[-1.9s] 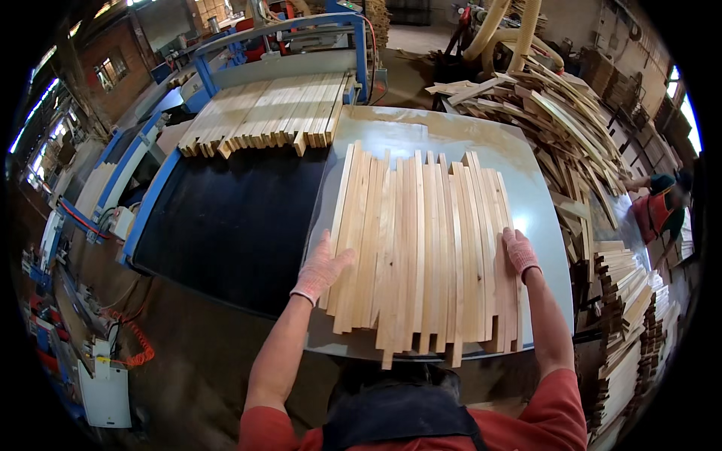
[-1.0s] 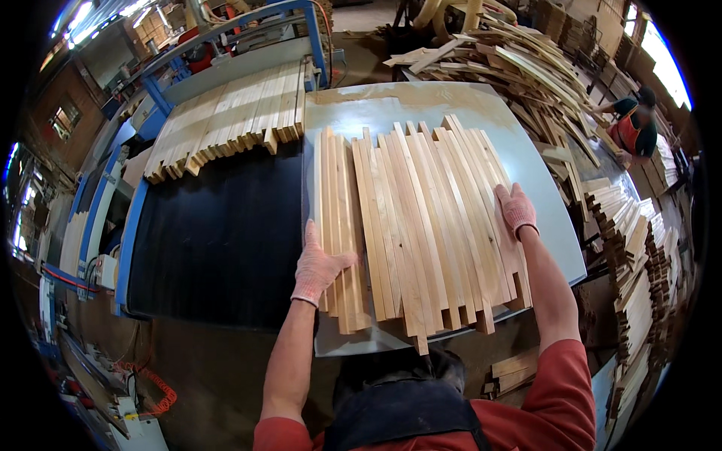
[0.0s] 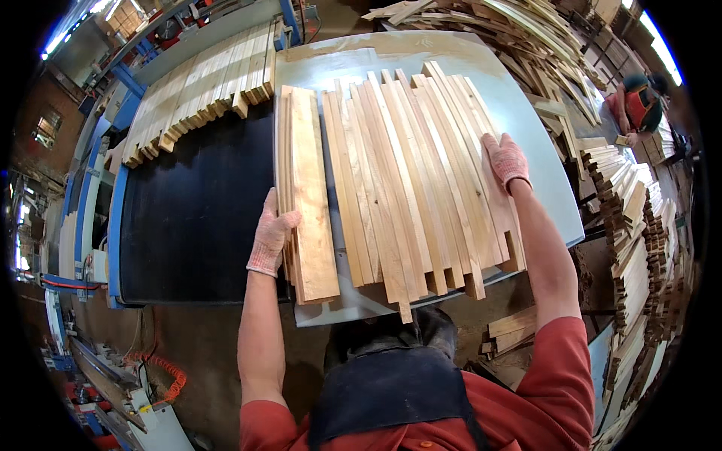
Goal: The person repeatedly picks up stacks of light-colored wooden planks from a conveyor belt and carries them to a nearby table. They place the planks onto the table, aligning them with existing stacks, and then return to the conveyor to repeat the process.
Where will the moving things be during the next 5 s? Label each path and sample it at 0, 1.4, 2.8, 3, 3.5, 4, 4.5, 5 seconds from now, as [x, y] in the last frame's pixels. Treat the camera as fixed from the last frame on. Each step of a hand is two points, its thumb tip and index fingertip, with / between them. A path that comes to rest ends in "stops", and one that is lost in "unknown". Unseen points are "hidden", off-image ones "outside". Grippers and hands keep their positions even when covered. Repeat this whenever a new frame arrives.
single pale wooden plank: hidden [379, 183] [413, 173] [405, 198] [419, 204] [420, 250] [466, 317] [501, 354]
left hand: [299, 214]/[296, 190] [373, 277]/[363, 224] [372, 318]/[371, 277] [352, 316]/[337, 277] [321, 274]/[325, 249] [308, 250]/[308, 223] [316, 276]/[329, 258] [498, 327]/[490, 310]
right hand: [487, 135]/[503, 143] [375, 112]/[378, 90] [448, 35]/[452, 18] [479, 70]/[480, 55] [521, 128]/[529, 122] [552, 216]/[552, 212] [555, 309]/[542, 299] [504, 387]/[499, 374]

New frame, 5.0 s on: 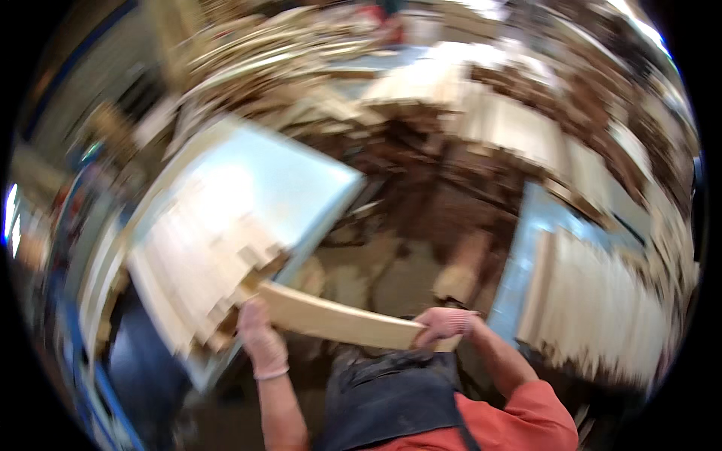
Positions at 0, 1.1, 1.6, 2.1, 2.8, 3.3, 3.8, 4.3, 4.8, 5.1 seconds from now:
wide batch of wooden slats: [201, 265] [201, 265] [201, 265] [201, 265] [201, 265] [201, 265] [201, 265] [220, 249] stops
single pale wooden plank: [344, 322] [535, 256] [583, 170] [591, 174] [583, 157] hidden hidden hidden hidden hidden
left hand: [261, 303]/[262, 294] [446, 189]/[449, 192] [479, 167]/[475, 172] [502, 162]/[496, 169] [502, 157]/[495, 164] [445, 178]/[440, 184] [370, 299]/[367, 305] [387, 378]/[390, 377] [196, 360]/[190, 364] [182, 308]/[182, 311]
right hand: [419, 346]/[410, 336] [520, 275]/[520, 283] [578, 196]/[580, 203] [590, 195]/[596, 190] [578, 168]/[587, 163] [475, 144]/[469, 129] [359, 170]/[351, 158] [254, 192]/[262, 200] [259, 183]/[271, 193] [254, 186]/[265, 195]

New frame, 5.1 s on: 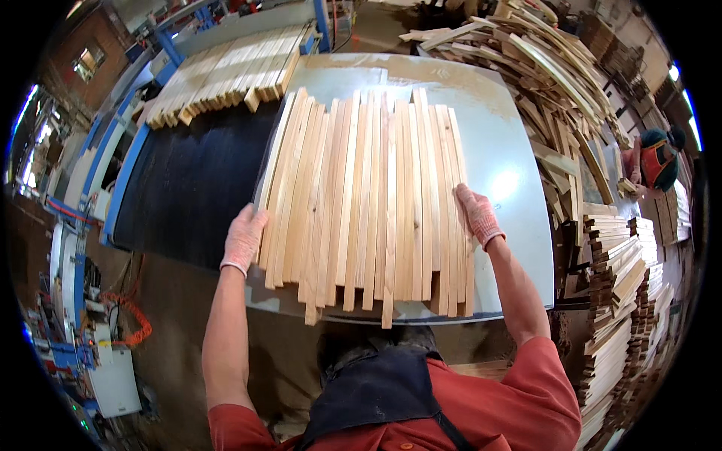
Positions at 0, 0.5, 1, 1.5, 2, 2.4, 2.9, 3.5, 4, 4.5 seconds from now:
wide batch of wooden slats: [367, 201] [365, 197] [349, 197] [343, 194] [345, 190] [341, 190] [324, 177] [191, 183] [163, 182] [159, 169]
left hand: [265, 214]/[259, 208] [282, 209]/[281, 196] [280, 211]/[283, 194] [287, 213]/[285, 194] [289, 212]/[285, 193] [296, 213]/[282, 188] [304, 210]/[291, 187] [177, 190]/[171, 174] [135, 180]/[126, 174] [140, 175]/[152, 165]
right hand: [460, 185]/[454, 197] [459, 182]/[474, 187] [463, 176]/[479, 188] [467, 176]/[480, 189] [469, 179]/[477, 186] [472, 174]/[480, 186] [480, 178]/[482, 188] [284, 170]/[292, 183] [176, 181]/[179, 180] [185, 287]/[192, 292]

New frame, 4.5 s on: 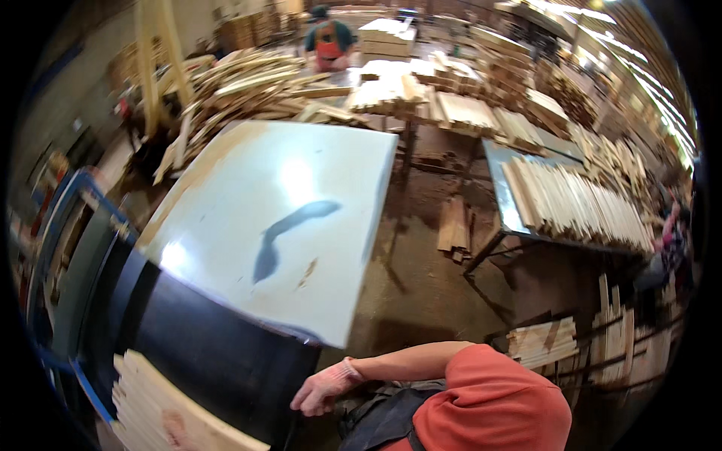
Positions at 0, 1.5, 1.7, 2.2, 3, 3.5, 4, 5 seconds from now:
wide batch of wooden slats: [169, 417] hidden hidden hidden hidden hidden hidden [172, 441]
bundle of wooden planks: [389, 88] [389, 88] [389, 88] [389, 88] [395, 89] [398, 89] [410, 97] [344, 186]
left hand: [166, 422]/[160, 411] [437, 155]/[432, 161] [421, 141]/[418, 147] [370, 109]/[363, 111] [376, 102]/[369, 103] [380, 99]/[375, 104] [395, 111]/[384, 113] [342, 221]/[317, 237]
right hand: [312, 413]/[319, 405] [466, 196]/[467, 197] [451, 162]/[453, 164] [427, 107]/[428, 108] [412, 100]/[417, 99] [415, 104]/[420, 106] [422, 106]/[422, 111] [348, 168]/[336, 173]

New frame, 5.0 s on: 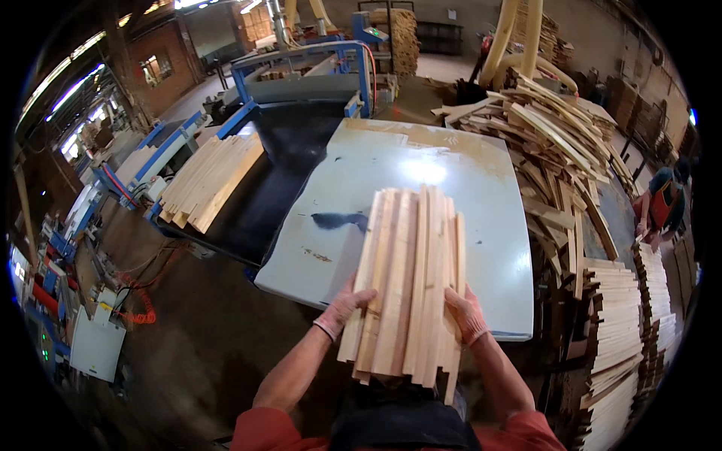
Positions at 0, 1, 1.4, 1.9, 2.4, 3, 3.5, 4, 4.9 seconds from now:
bundle of wooden planks: [406, 284] [263, 189] [249, 181] [244, 179] [253, 176] [268, 182] [266, 184] [262, 184] [266, 192]
small bunch of wooden slats: hidden hidden hidden hidden hidden [315, 203] [321, 207] [338, 216] [347, 197]
left hand: [374, 291]/[366, 271] [250, 195]/[243, 192] [241, 192]/[242, 179] [250, 195]/[256, 180] [269, 203]/[271, 174] [287, 223]/[287, 199] [286, 222]/[287, 200] [283, 224]/[285, 202] [166, 189]/[155, 180]
right hand: [447, 288]/[447, 278] [281, 194]/[299, 196] [283, 195]/[297, 196] [271, 185]/[281, 183] [281, 184]/[297, 185] [295, 196]/[315, 197] [307, 195]/[318, 202] [326, 208]/[343, 209] [305, 204]/[314, 214]

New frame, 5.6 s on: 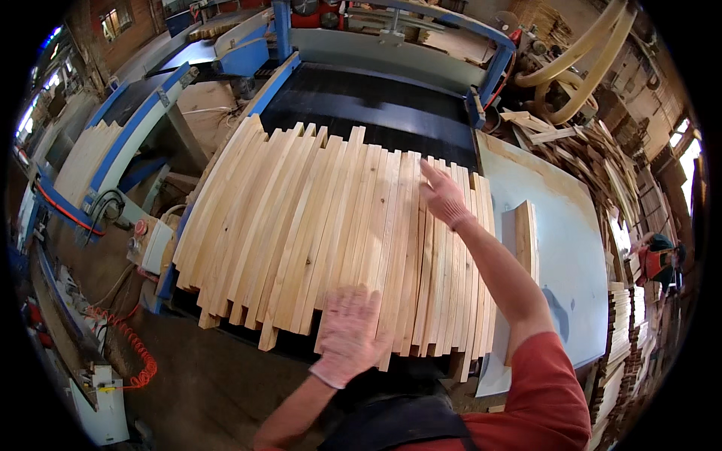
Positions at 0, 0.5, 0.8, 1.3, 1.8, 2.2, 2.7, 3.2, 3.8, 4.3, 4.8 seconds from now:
wide batch of wooden slats: [276, 225] [276, 225] [276, 225] [276, 225] [276, 225] [276, 225] [276, 225] [276, 225] [267, 225] [275, 220] [322, 112]
bundle of wooden planks: [429, 259] [429, 259] [429, 259] [429, 259] [429, 259] [429, 259] [429, 259] [419, 254] [413, 248] [419, 248] [435, 134]
single tan wooden plank: [413, 257] [407, 249] [405, 236] [449, 257] [330, 334] [275, 368] [516, 261] [490, 268] [485, 253] [484, 258] hidden
left hand: [384, 330]/[367, 292] [398, 333]/[373, 292] [397, 331]/[373, 288] [406, 347]/[383, 286] [289, 381]/[254, 349] [231, 354]/[237, 331] [188, 267]/[151, 225] [150, 253]/[122, 228] [157, 257]/[131, 229] [145, 275]/[128, 248] [249, 374]/[250, 375]
right hand: [423, 183]/[424, 162] [392, 151]/[396, 148] [403, 120]/[412, 111] [526, 134]/[514, 88] [399, 312]/[404, 239] [369, 365]/[390, 338] [508, 312]/[510, 313] [496, 278]/[490, 286] [493, 267]/[486, 270] [489, 266]/[487, 259] [479, 287]/[473, 285]

